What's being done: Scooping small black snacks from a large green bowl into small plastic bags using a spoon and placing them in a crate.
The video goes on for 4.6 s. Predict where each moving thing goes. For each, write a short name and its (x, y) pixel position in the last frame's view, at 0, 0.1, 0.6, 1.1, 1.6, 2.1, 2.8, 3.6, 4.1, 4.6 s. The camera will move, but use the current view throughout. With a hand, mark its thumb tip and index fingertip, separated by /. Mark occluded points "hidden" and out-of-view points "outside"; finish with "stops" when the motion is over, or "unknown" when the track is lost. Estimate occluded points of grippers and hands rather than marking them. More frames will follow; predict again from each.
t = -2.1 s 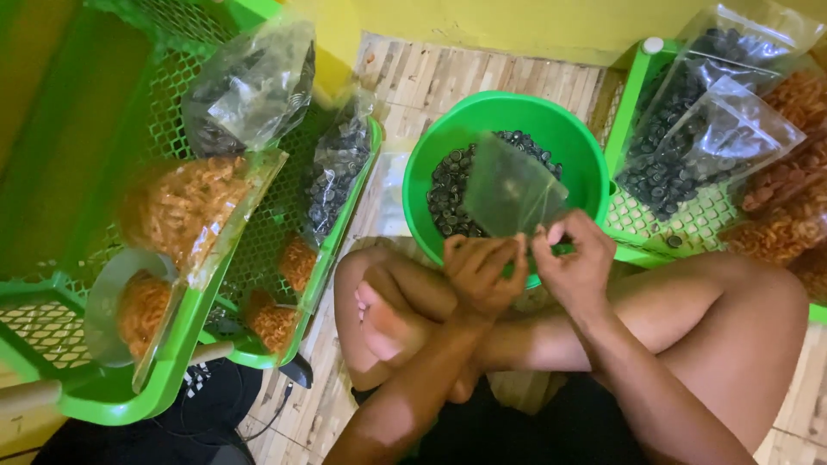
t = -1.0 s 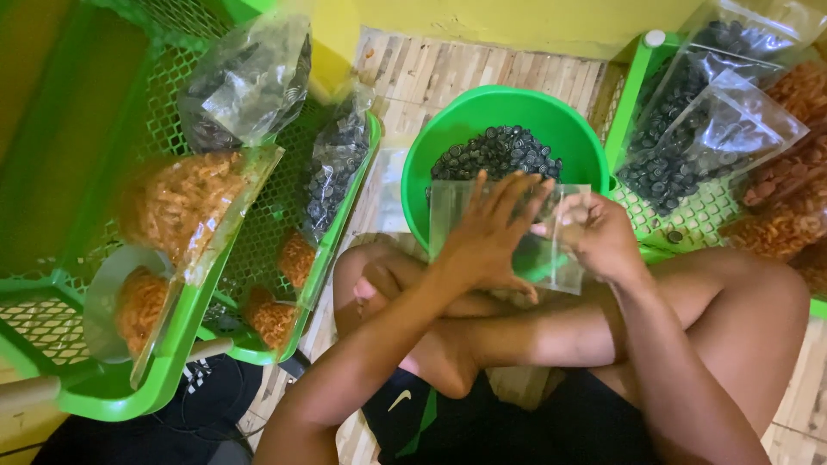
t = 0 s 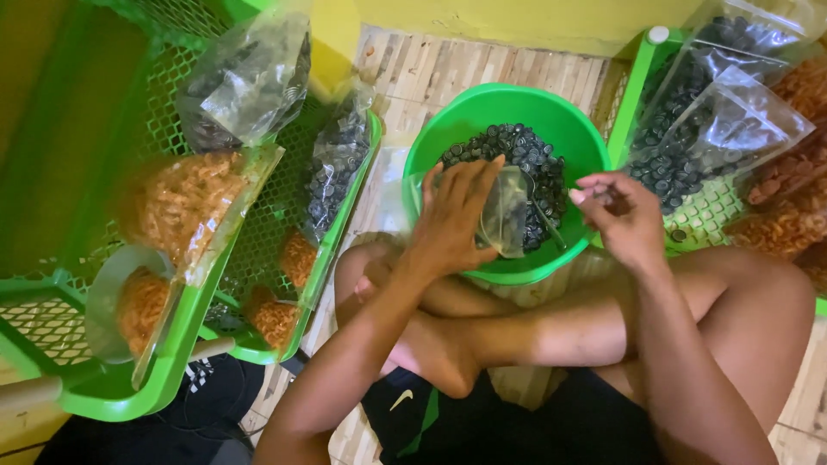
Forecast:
small clear plastic bag: (481, 209) (482, 215) (473, 243) (455, 281) (436, 241) (446, 228) (466, 184) (455, 186) (455, 177) (448, 177)
metal spoon: (540, 213) (540, 213) (540, 213) (540, 213) (540, 213) (540, 213) (540, 213) (540, 213) (548, 183) (560, 165)
left hand: (493, 251)/(498, 160) (491, 256)/(501, 167) (499, 300)/(524, 193) (455, 337)/(512, 262) (444, 296)/(461, 201) (462, 273)/(464, 184) (493, 221)/(469, 140) (487, 217)/(448, 144) (482, 210)/(451, 141) (477, 205)/(443, 140)
right hand: (576, 199)/(583, 183) (562, 208)/(561, 196) (518, 279)/(526, 286) (509, 289)/(515, 302) (561, 227)/(564, 219) (515, 234)/(516, 240) (510, 285)/(482, 277) (540, 220)/(533, 212) (574, 196)/(575, 208) (579, 150)/(580, 163)

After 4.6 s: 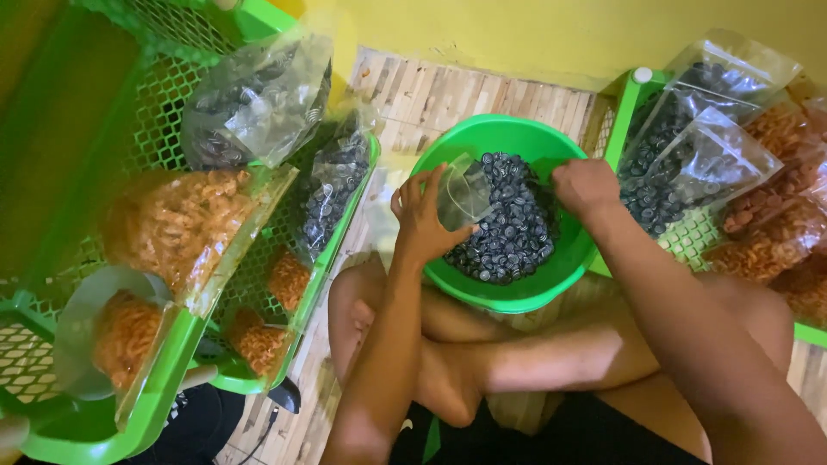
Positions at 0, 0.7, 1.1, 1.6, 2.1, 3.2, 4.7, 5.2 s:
small clear plastic bag: (447, 200) (443, 211) (443, 221) (437, 220) (451, 228) (448, 222) (450, 221) (442, 219)
metal spoon: (550, 191) (525, 216) (521, 221) (547, 215) (499, 230) (519, 239) (538, 208) (512, 241)
left hand: (475, 228)/(443, 164) (468, 241)/(447, 170) (465, 259)/(451, 183) (459, 255)/(444, 184) (474, 261)/(473, 192) (471, 256)/(461, 187) (469, 251)/(460, 183) (469, 246)/(453, 180)
right hand: (569, 179)/(569, 191) (533, 225)/(533, 237) (522, 230)/(525, 233) (576, 212)/(571, 206) (509, 233)/(512, 238) (523, 244)/(518, 241) (552, 221)/(550, 233) (511, 247)/(508, 243)

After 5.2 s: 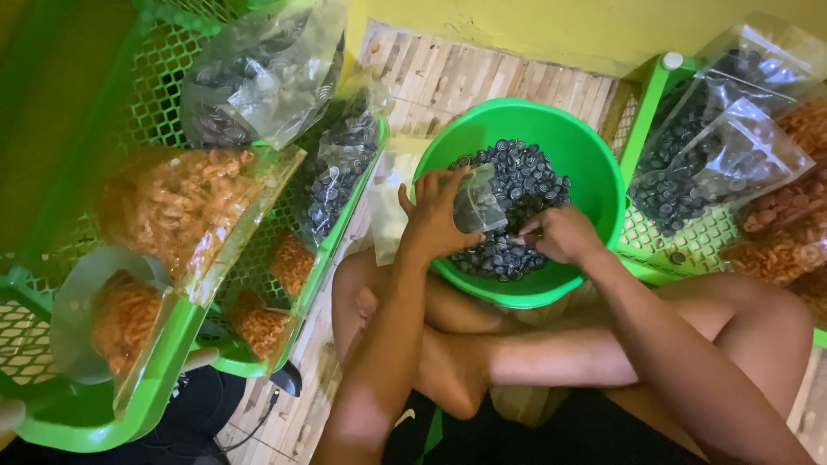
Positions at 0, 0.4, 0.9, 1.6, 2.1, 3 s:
small clear plastic bag: (452, 208) (450, 207) (467, 215) (460, 211) (458, 208) (466, 217)
metal spoon: (522, 232) (556, 210) (513, 221) (545, 202) (521, 229) (511, 227)
left hand: (479, 237)/(465, 168) (478, 237)/(462, 171) (492, 252)/(497, 179) (482, 242)/(477, 175) (481, 240)/(473, 170) (487, 251)/(492, 182)
right hand: (521, 239)/(518, 234) (583, 208)/(579, 207) (526, 224)/(525, 227) (562, 214)/(558, 227) (528, 236)/(521, 234) (522, 229)/(517, 225)

